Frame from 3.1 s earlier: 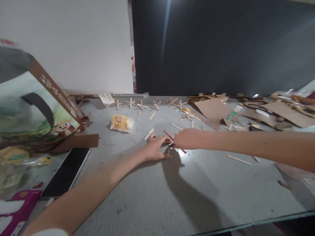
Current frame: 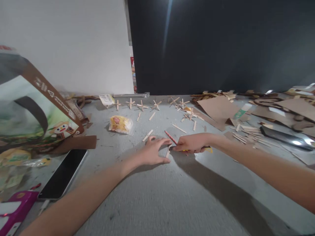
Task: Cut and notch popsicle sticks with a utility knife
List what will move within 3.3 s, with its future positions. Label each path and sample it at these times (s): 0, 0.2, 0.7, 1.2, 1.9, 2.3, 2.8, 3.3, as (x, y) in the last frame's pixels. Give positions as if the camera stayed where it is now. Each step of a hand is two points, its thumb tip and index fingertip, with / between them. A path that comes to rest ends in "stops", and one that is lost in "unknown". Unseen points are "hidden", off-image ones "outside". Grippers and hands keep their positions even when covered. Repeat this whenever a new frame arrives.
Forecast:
yellow and black utility knife: (192, 149) (192, 150) (189, 147) (181, 145) (175, 150) (175, 151) (180, 141) (177, 143)
wooden popsicle stick: (168, 151) (168, 152) (168, 154) (169, 154) (168, 155) (166, 155) (163, 147) (163, 147)
left hand: (170, 163)/(173, 143) (170, 164)/(173, 142) (171, 166)/(172, 142) (172, 166)/(173, 142) (172, 167)/(173, 136) (171, 166)/(172, 134) (170, 155)/(164, 141) (169, 155)/(165, 146)
right hand: (170, 151)/(186, 153) (170, 151)/(186, 154) (170, 152)/(187, 156) (173, 146)/(185, 152) (171, 152)/(167, 151) (172, 154)/(167, 155) (179, 144)/(174, 140) (174, 142)/(176, 148)

